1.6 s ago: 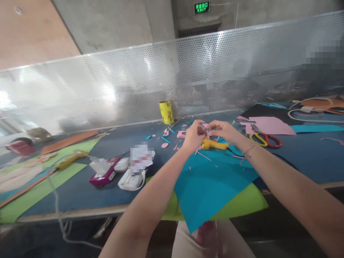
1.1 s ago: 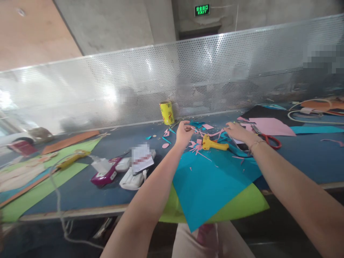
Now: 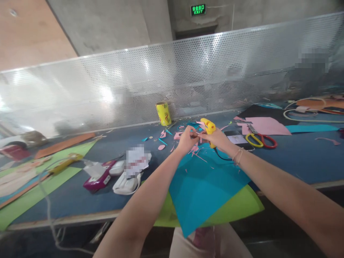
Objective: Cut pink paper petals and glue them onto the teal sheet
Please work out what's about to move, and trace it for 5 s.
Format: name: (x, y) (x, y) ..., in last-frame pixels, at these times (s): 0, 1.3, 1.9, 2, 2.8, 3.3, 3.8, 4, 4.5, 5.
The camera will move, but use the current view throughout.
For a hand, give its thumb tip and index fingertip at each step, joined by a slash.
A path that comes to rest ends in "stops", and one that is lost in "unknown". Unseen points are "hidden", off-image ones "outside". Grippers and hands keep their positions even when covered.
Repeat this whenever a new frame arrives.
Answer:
yellow hot glue gun: (209, 128) (217, 123) (214, 125) (214, 125) (211, 123) (210, 125) (213, 122) (212, 124) (217, 118) (212, 127)
pink and teal paper flower: (195, 148) (195, 148) (195, 148) (195, 148) (195, 148) (195, 148) (195, 137) (193, 136) (191, 133) (197, 142)
left hand: (199, 139)/(196, 134) (192, 144)/(194, 140) (191, 138)/(193, 138) (193, 137)/(195, 137) (194, 133)/(194, 127) (196, 135)/(193, 127) (201, 137)/(195, 133) (197, 136)/(193, 133) (195, 136)/(193, 134) (200, 142)/(200, 137)
right hand: (197, 136)/(202, 133) (206, 132)/(210, 129) (205, 132)/(208, 130) (205, 133)/(208, 131) (203, 131)/(206, 130) (203, 134)/(205, 132) (203, 132)/(206, 130) (202, 133)/(205, 132) (207, 129)/(209, 128) (207, 137)/(207, 137)

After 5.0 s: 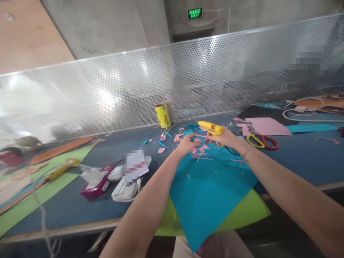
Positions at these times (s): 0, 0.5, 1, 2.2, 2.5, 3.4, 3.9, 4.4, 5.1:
yellow hot glue gun: (213, 129) (212, 130) (210, 130) (210, 137) (212, 135) (215, 139) (215, 143) stops
pink and teal paper flower: (197, 144) (200, 146) (201, 146) (195, 158) (196, 158) (195, 163) (191, 164) stops
large teal paper sheet: (209, 189) (209, 189) (209, 189) (209, 189) (209, 189) (209, 189) (210, 192) (214, 196) (214, 197)
left hand: (201, 144)/(200, 139) (204, 145)/(203, 143) (204, 143)/(205, 142) (199, 157)/(196, 155) (200, 153)/(196, 149) (197, 164)/(198, 154) (193, 164)/(195, 156) (192, 160)/(194, 155) (192, 163)/(198, 162)
right hand: (207, 138)/(208, 138) (207, 139)/(208, 138) (207, 142)/(206, 140) (209, 148)/(213, 148) (212, 146)/(215, 145) (217, 152)/(221, 152) (217, 155)/(223, 154) stops

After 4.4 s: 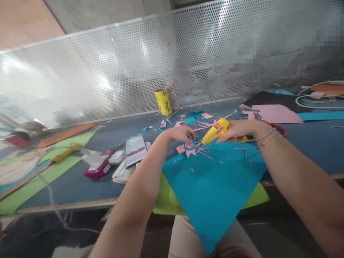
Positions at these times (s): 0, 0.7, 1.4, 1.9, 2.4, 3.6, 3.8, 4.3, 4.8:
left hand: (192, 147)/(195, 142) (192, 150)/(198, 149) (192, 148)/(200, 146) (190, 149)/(197, 147) (190, 148)/(197, 147) (191, 149)/(197, 149) (191, 149)/(196, 150) (192, 149)/(201, 143) (192, 149)/(204, 143)

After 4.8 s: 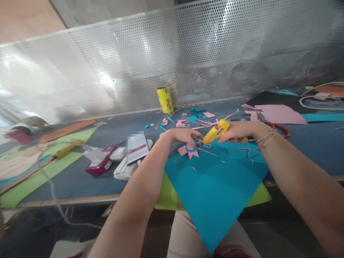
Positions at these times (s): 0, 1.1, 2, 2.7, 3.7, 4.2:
yellow hot glue gun: (217, 131) (218, 128) (216, 121) (220, 111) (211, 109) (203, 111)
left hand: (194, 148)/(206, 142) (191, 147)/(200, 147) (193, 140)/(193, 139) (204, 132)/(197, 136) (220, 129)/(218, 127) (213, 128)/(211, 128)
right hand: (219, 143)/(228, 142) (219, 141)/(227, 139) (212, 133)/(213, 131) (211, 120)/(216, 123) (209, 118)/(204, 114) (214, 114)/(215, 103)

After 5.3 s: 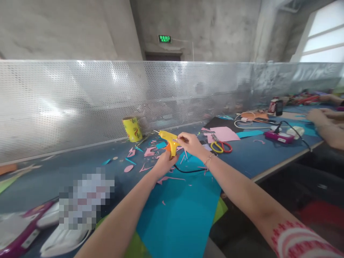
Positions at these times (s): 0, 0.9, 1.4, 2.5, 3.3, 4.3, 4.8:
yellow hot glue gun: (170, 140) (170, 138) (168, 139) (166, 138) (167, 138) (183, 133) (185, 131)
left hand: (177, 156)/(173, 160) (176, 154)/(173, 158) (175, 154)/(170, 159) (174, 153)/(170, 158) (175, 153)/(171, 158) (168, 168)/(168, 168) (161, 184)/(159, 177)
right hand: (177, 141)/(178, 143) (178, 138)/(177, 141) (175, 142)/(175, 141) (173, 148)/(170, 137) (173, 148)/(172, 137) (177, 137)/(174, 138) (180, 134)/(177, 137)

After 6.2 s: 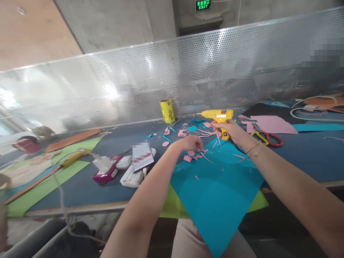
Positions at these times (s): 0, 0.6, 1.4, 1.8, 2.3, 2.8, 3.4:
yellow hot glue gun: (219, 118) (222, 117) (213, 127) (213, 127) (213, 126) (209, 141) (209, 141)
thin pink paper strip: (204, 151) (198, 131) (190, 124) (190, 124) (190, 124) (200, 129) (204, 132)
left hand: (198, 151)/(202, 151) (197, 136)/(200, 134) (190, 125)/(191, 125) (190, 126)/(191, 125) (190, 125)/(190, 124) (198, 129)/(199, 130) (202, 135)/(200, 133)
right hand: (214, 125)/(212, 125) (216, 125)/(215, 125) (209, 136)/(209, 135) (211, 137)/(211, 136) (209, 134)/(211, 135) (210, 138)/(209, 134) (206, 135)/(205, 135)

